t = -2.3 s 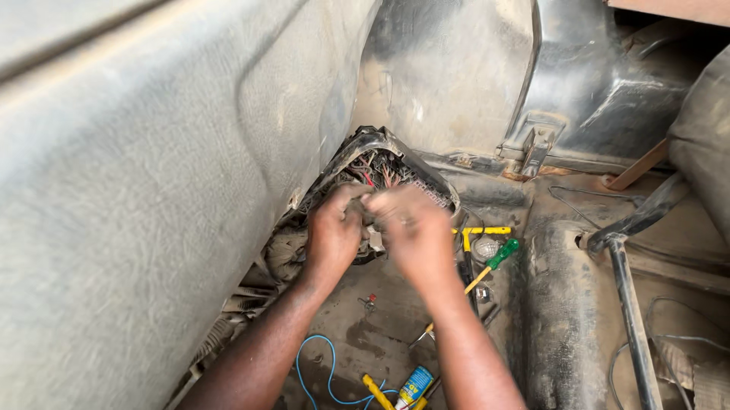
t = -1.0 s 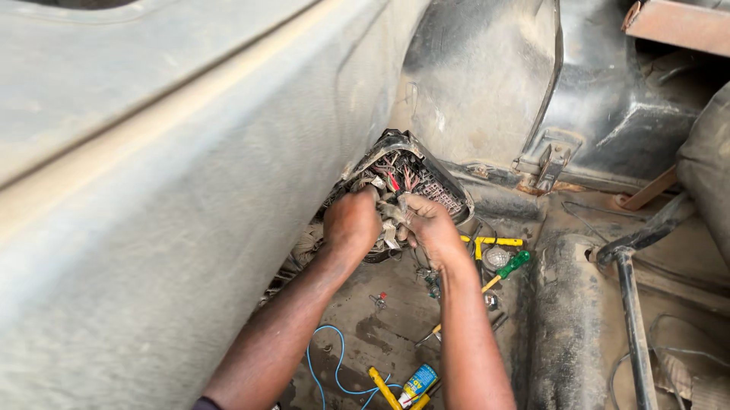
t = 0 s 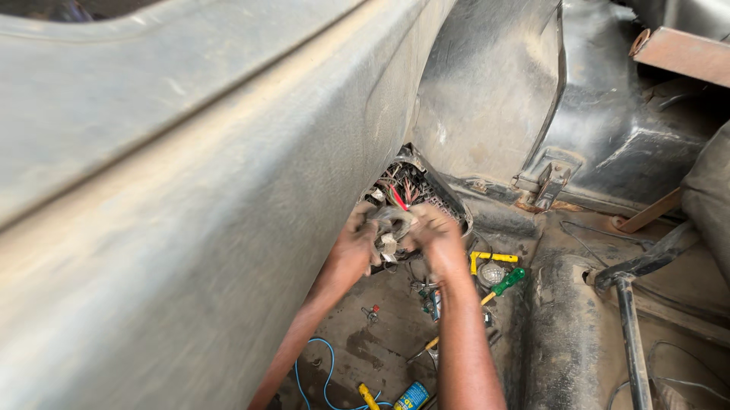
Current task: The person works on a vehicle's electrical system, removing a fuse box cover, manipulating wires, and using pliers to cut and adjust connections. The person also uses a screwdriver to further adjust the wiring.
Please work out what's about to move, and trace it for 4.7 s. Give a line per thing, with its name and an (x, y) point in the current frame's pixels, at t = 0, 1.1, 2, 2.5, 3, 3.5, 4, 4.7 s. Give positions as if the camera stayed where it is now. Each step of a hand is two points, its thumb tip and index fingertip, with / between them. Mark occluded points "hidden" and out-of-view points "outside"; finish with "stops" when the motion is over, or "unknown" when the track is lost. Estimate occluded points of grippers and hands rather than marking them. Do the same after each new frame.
wire bundle with red wire: (400, 207) (395, 213) (397, 212) (399, 211) (399, 213) (405, 216) (394, 225) (395, 229)
long black tape strip: hidden hidden hidden hidden hidden (419, 227) (378, 232) hidden
left hand: (375, 215)/(375, 213) (371, 225)/(371, 225) (383, 222)/(382, 219) (378, 219)/(386, 212) (397, 222)/(398, 221) (384, 226)/(375, 220) (358, 230)/(363, 225) (414, 305)/(400, 300)
right hand: (411, 214)/(407, 211) (402, 223)/(385, 203) (398, 222)/(393, 187) (403, 221)/(396, 210) (407, 225)/(390, 220) (423, 237)/(426, 232) (395, 284)/(396, 271) (395, 257)/(397, 244)

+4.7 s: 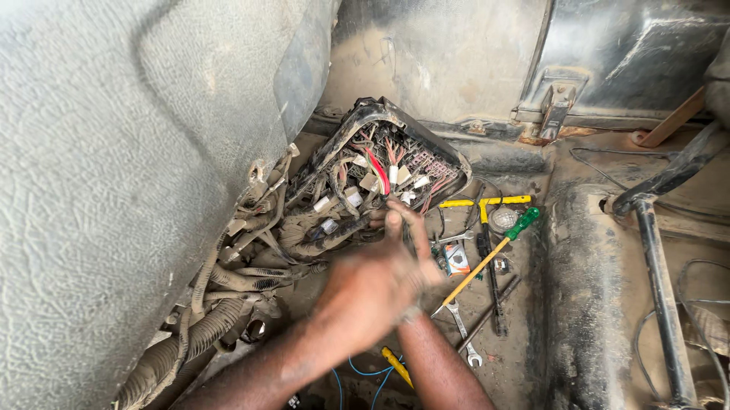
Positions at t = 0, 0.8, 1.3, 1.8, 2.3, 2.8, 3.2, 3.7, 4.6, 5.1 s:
wire bundle with red wire: (384, 190) (386, 178) (390, 175) (392, 182) (383, 181) (381, 184) (383, 180) (390, 184) stops
long black tape strip: hidden hidden hidden hidden hidden hidden hidden (373, 201) (401, 210) (401, 205)
left hand: (415, 266)/(400, 263) (369, 199)/(386, 178) (376, 254)/(370, 255) (374, 181)/(375, 169) (371, 192)/(359, 146) (370, 198)/(360, 151) (365, 192)/(357, 154) (360, 212)/(351, 195) (392, 213)/(396, 200) (384, 212)/(386, 203)
right hand: (390, 219)/(391, 205) (391, 165)/(392, 168) (382, 211)/(390, 194) (408, 183)/(399, 181) (390, 180)/(385, 175) (380, 185)/(389, 159) (387, 181)/(392, 155) (400, 187)/(403, 172) (396, 231)/(420, 207) (394, 233)/(419, 206)

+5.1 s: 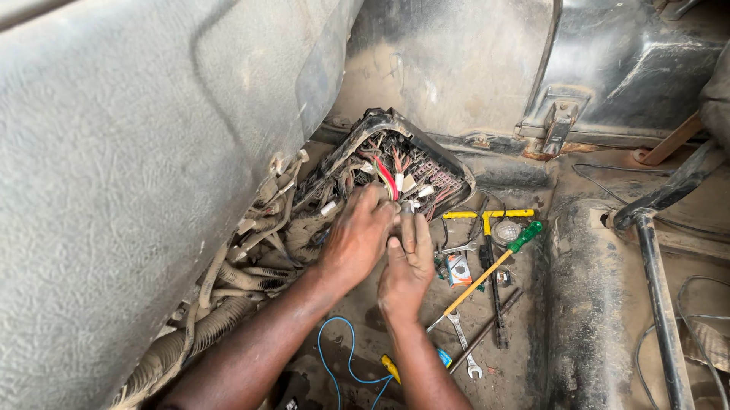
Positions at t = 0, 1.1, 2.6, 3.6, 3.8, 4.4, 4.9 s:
long black tape strip: (404, 212) (398, 224) (393, 221) (393, 214) (391, 232) (382, 250) (361, 281)
right hand: (396, 240)/(421, 214) (399, 237)/(405, 226) (398, 229)/(404, 229) (393, 223)/(399, 214) (394, 251)/(404, 252) (384, 267)/(377, 265) (358, 289)/(353, 290)

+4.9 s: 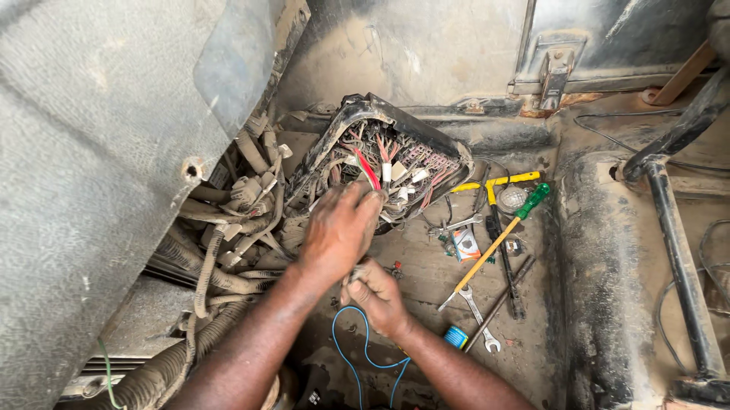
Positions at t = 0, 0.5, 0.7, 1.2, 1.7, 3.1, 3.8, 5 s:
wire bundle with red wire: (374, 183) (373, 173) (376, 177) (376, 177) (368, 168) (380, 177) (371, 186) (372, 175)
long black tape strip: (357, 272) (353, 263) (382, 254) hidden hidden hidden (382, 261) (407, 259)
left hand: (374, 211)/(378, 197) (385, 182)/(376, 158) (363, 221)/(374, 208) (407, 266)/(415, 250) (383, 175)/(343, 136) (373, 217)/(379, 198) (369, 212)/(366, 199) (390, 264)/(398, 263)
right hand: (355, 282)/(351, 282) (335, 333)/(335, 330) (384, 318)/(385, 317) (393, 234)/(384, 215) (392, 188)/(386, 188) (396, 236)/(410, 202) (378, 290)/(391, 289) (373, 189)/(363, 183)

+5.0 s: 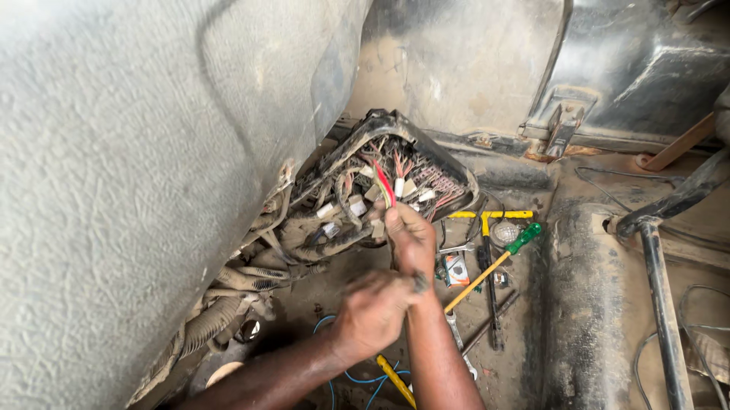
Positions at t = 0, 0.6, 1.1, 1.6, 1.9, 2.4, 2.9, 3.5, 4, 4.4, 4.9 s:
wire bundle with red wire: (389, 198) (397, 202) (385, 194) (389, 204) (393, 207) (395, 205) (393, 205) (388, 200) (389, 191) (386, 197) (406, 208)
long black tape strip: (415, 281) (388, 217) (392, 223) (396, 228) (399, 232) (391, 222) (394, 231) (384, 233) (379, 227) (389, 255) (379, 259)
left hand: (398, 284)/(407, 284) (374, 208)/(382, 204) (400, 200)/(367, 162) (382, 211)/(370, 183) (379, 234)/(381, 226) (378, 240)/(385, 227) (387, 233)/(387, 223) (382, 245)/(380, 239) (369, 254)/(369, 262) (392, 287)/(393, 290) (374, 228)/(375, 227)
right hand: (387, 211)/(377, 205) (412, 239)/(406, 234) (415, 221)/(404, 215) (408, 211)/(400, 216) (410, 223)/(405, 220) (405, 255)/(417, 235) (392, 245)/(403, 233) (389, 217)/(389, 205) (391, 205)/(381, 206) (391, 211)/(384, 209) (462, 271)/(479, 272)

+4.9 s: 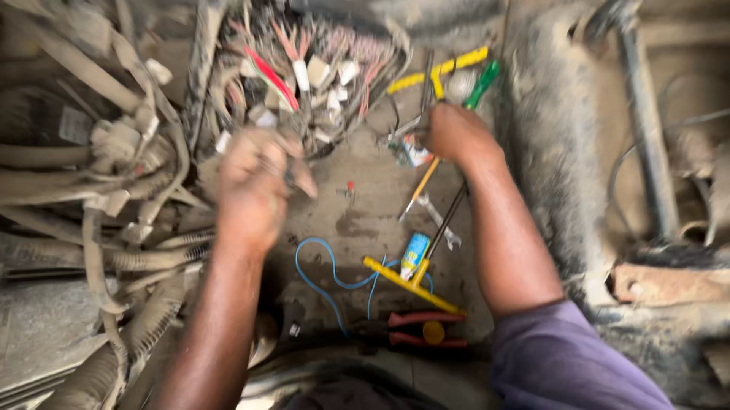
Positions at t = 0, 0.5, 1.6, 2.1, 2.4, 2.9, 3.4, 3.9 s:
wire bundle with red wire: (287, 99) (287, 99) (270, 79) (274, 95) (274, 95) (281, 101) (273, 103) (270, 108)
long black tape strip: (291, 179) (269, 171) hidden hidden hidden hidden hidden hidden
short black tape strip: (420, 132) (348, 134) (297, 114) (279, 115) (292, 125) (298, 129) (300, 131) (303, 151)
left hand: (265, 142)/(269, 140) (252, 157)/(261, 150) (280, 82)/(254, 68) (251, 119)/(252, 104) (284, 149)/(286, 132) (280, 143)/(282, 126) (283, 156)/(287, 133) (289, 150)/(276, 140)
right hand: (416, 144)/(435, 137) (350, 143)/(353, 139) (315, 94)/(306, 104) (304, 108)/(297, 92) (307, 147)/(312, 117) (327, 149)/(327, 136) (320, 167)/(318, 126) (316, 169)/(333, 150)

